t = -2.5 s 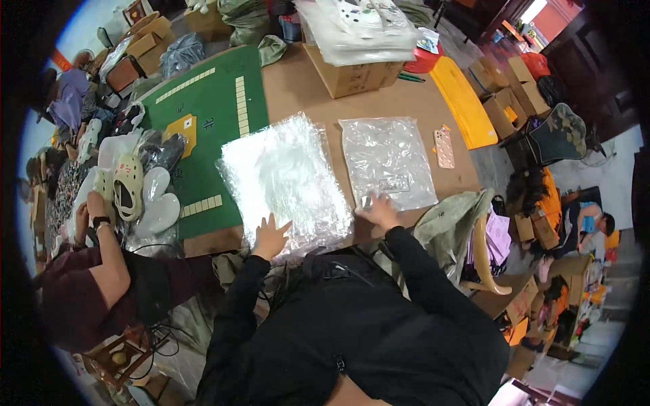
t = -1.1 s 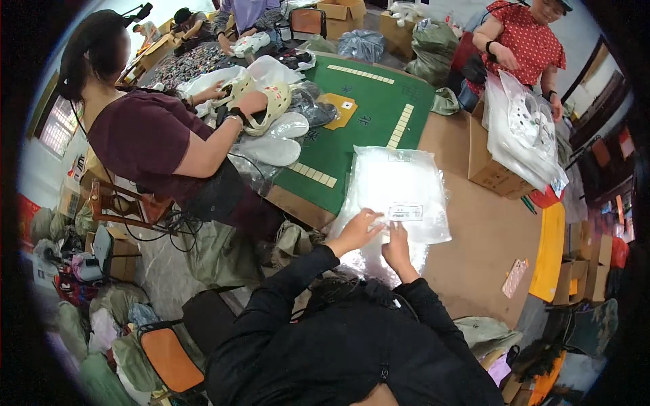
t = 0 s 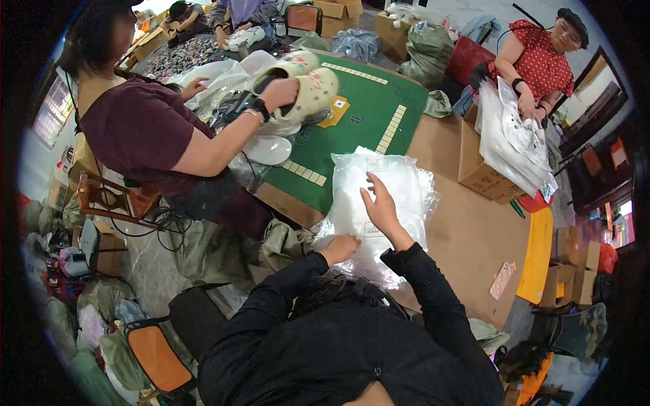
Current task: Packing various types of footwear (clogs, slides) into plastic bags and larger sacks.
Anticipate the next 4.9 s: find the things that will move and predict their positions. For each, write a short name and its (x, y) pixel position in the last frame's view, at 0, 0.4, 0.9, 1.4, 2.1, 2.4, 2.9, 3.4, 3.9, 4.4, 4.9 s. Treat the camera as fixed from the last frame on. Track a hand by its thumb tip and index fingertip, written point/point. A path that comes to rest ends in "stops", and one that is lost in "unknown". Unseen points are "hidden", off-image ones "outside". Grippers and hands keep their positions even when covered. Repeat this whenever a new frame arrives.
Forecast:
pair of cream clogs with charms: (301, 87) (301, 87) (301, 87) (379, 173) (455, 239) (459, 248) (457, 251) (461, 265) (462, 256) stops
clear plastic bag with label: (378, 201) (380, 218) (380, 218) (380, 218) (380, 218) (380, 218) (380, 218) (380, 218) (380, 218) (380, 218) hidden
crumpled frosted plastic bag: hidden hidden hidden hidden (264, 56) (264, 56) (264, 56) (369, 162) (361, 104) (359, 135) (352, 144)
plastic bag with slipper drawing: hidden hidden hidden hidden hidden hidden hidden (257, 55) (257, 55) (257, 55) (416, 183)
left hand: (351, 250)/(356, 245) (353, 258)/(359, 253) (353, 264)/(360, 259) (350, 257)/(360, 249) (350, 266)/(366, 254) (348, 259)/(353, 257) (352, 262)/(353, 256) (361, 214)/(375, 190) (362, 154)/(367, 160) (359, 157)/(374, 164) (384, 229)/(392, 240)
right hand: (363, 190)/(368, 175) (376, 184)/(378, 179) (379, 185)/(379, 159) (394, 177)/(392, 176) (449, 274)/(447, 260) (439, 260)/(460, 264) (451, 257)/(454, 263) (458, 280)/(463, 280) (459, 275)/(461, 278) (460, 270)/(463, 268) (462, 278)/(463, 278)

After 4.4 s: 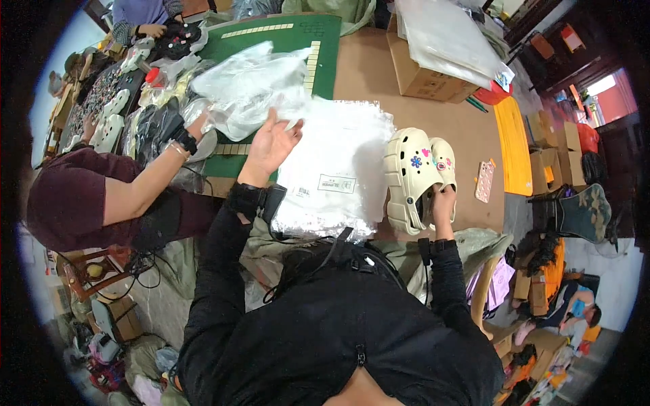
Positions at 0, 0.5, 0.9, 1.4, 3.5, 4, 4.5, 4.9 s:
pair of cream clogs with charms: (418, 178) (424, 182) (427, 188) (425, 182) (356, 184) (351, 184) (373, 187) (401, 197)
crumpled frosted plastic bag: (266, 89) (260, 101) (260, 101) (293, 75) (334, 9) (371, 54) stops
plastic bag with slipper drawing: (239, 96) (336, 113) (341, 146) (343, 121) (343, 121) (343, 121) (327, 134) (328, 149)
left hand: (273, 112)/(293, 111) (330, 173)/(344, 180) (311, 162)/(308, 168) (269, 94)/(268, 90) (319, 3)/outside (406, 1)/outside (321, 131)/(319, 125) (325, 214)/(328, 200)
right hand: (433, 185)/(436, 182) (439, 192)/(440, 192) (445, 204)/(447, 207) (431, 197)/(434, 192) (363, 192)/(368, 187) (360, 191)/(363, 187) (388, 195)/(386, 185) (418, 208)/(419, 194)

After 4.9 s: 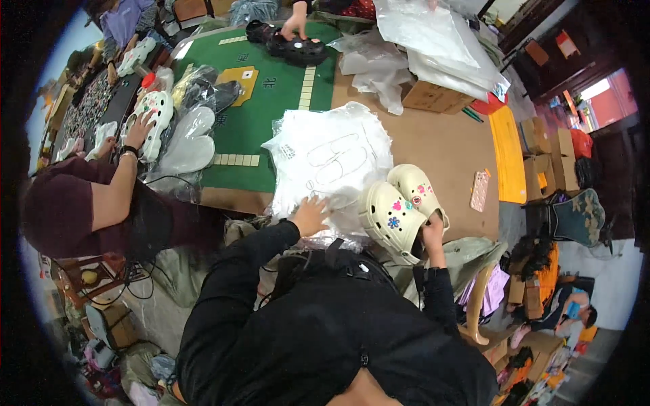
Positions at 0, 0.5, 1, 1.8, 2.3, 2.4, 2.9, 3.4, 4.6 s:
pair of cream clogs with charms: (402, 210) (394, 207) (403, 210) (381, 219) (374, 217) (375, 216) (361, 212) (369, 204) (354, 213)
clear plastic bag with label: hidden hidden (376, 188) (396, 175) stops
plastic bag with slipper drawing: (330, 162) (311, 155) (325, 151) (326, 145) (314, 148) (310, 144) (309, 144) (301, 152) (293, 157)
left hand: (327, 227)/(329, 212) (275, 194)/(284, 185) (325, 210)/(335, 188) (334, 168)/(345, 161) (336, 184)/(344, 168) (330, 181)/(337, 165) (330, 173)/(335, 167) (322, 191)/(328, 180) (338, 171)/(336, 169)
right hand: (419, 220)/(420, 207) (413, 216)/(414, 205) (421, 220)/(423, 208) (396, 230)/(393, 217) (389, 225)/(385, 214) (390, 225)/(387, 213) (376, 216)/(372, 204) (381, 209)/(384, 207) (356, 233)/(360, 228)

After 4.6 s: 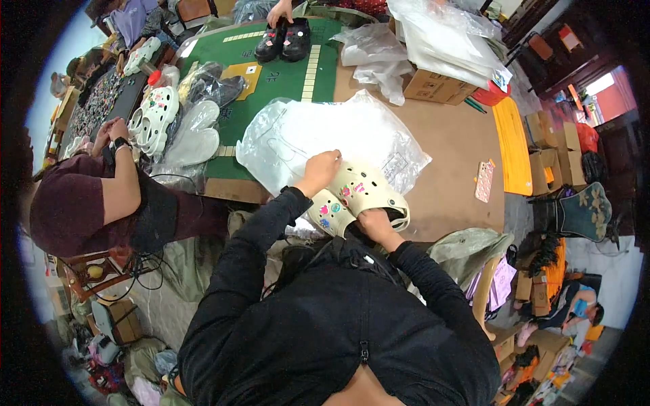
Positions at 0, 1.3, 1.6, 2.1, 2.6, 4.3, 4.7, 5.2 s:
pair of cream clogs with charms: (355, 203) (356, 200) (359, 195) (364, 183) (368, 184) (340, 186) (343, 186) (337, 186)
plastic bag with slipper drawing: (292, 145) (294, 143) (305, 137) (346, 113) (362, 109) (334, 123) (340, 120) (338, 118)
left hand: (339, 160)/(337, 158) (353, 166)/(357, 163) (361, 178)/(364, 175) (361, 180)/(361, 162) (333, 161)/(325, 144) (313, 177)/(310, 163) (319, 168)/(321, 159) (316, 168)/(316, 165)
right hand: (358, 223)/(362, 218) (352, 220)/(352, 218) (348, 217)/(351, 215) (365, 198)/(371, 200) (373, 188)/(377, 189) (359, 190)/(362, 190) (368, 166)/(368, 159) (361, 168)/(363, 163)

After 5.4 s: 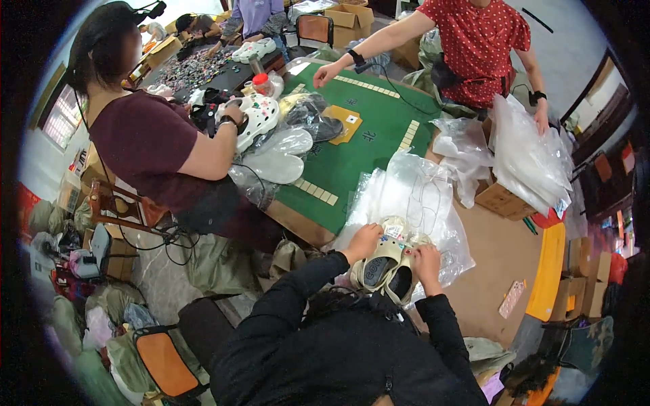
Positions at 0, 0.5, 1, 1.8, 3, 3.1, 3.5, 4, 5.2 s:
pair of cream clogs with charms: (390, 260) (387, 263) (392, 257) (392, 264) (391, 256) (392, 258) (385, 271) (395, 262) (423, 232)
plastic bag with slipper drawing: (414, 199) (412, 204) (415, 210) (412, 213) (411, 210) (411, 211) (392, 258) (395, 260) (419, 241)
left hand: (379, 236)/(381, 234) (382, 244)/(390, 233) (389, 247)/(394, 239) (358, 254)/(355, 255) (355, 228)/(354, 228) (353, 231)/(353, 231) (347, 253)/(345, 251) (356, 237)/(352, 236) (362, 244)/(360, 249)
right hand: (415, 253)/(419, 251) (415, 254)/(417, 247) (403, 255)/(406, 249) (427, 277)/(434, 271) (438, 260)/(439, 262) (439, 263)/(440, 266) (424, 281)/(428, 285) (442, 266)/(440, 273) (462, 268)/(462, 275)

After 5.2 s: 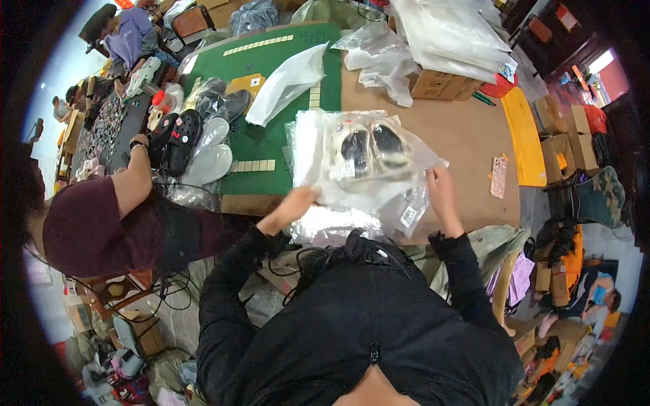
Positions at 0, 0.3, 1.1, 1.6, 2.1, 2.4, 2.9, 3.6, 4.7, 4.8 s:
pair of cream clogs with charms: (369, 152) (370, 166) (396, 168) (475, 175) hidden hidden hidden hidden hidden hidden
plastic bag with slipper drawing: (370, 162) (372, 181) (400, 177) (473, 187) hidden hidden hidden hidden hidden hidden
frosted plastic bag with barcode: (287, 83) (287, 83) (279, 93) (307, 70) (416, 132) (417, 158) (402, 128) (398, 163) (417, 164) (416, 165)
left hand: (316, 193)/(318, 198) (337, 225)/(338, 225) (314, 137)/(305, 127) (311, 101)/(306, 96) (351, 184)/(357, 179) (354, 182)/(355, 179) (339, 175)/(348, 176) (340, 134)/(329, 119) (345, 171)/(340, 163) (347, 177)/(341, 173)
right hand: (428, 170)/(431, 176) (422, 198)/(422, 199) (428, 198)/(412, 198) (482, 227)/(468, 219) unknown

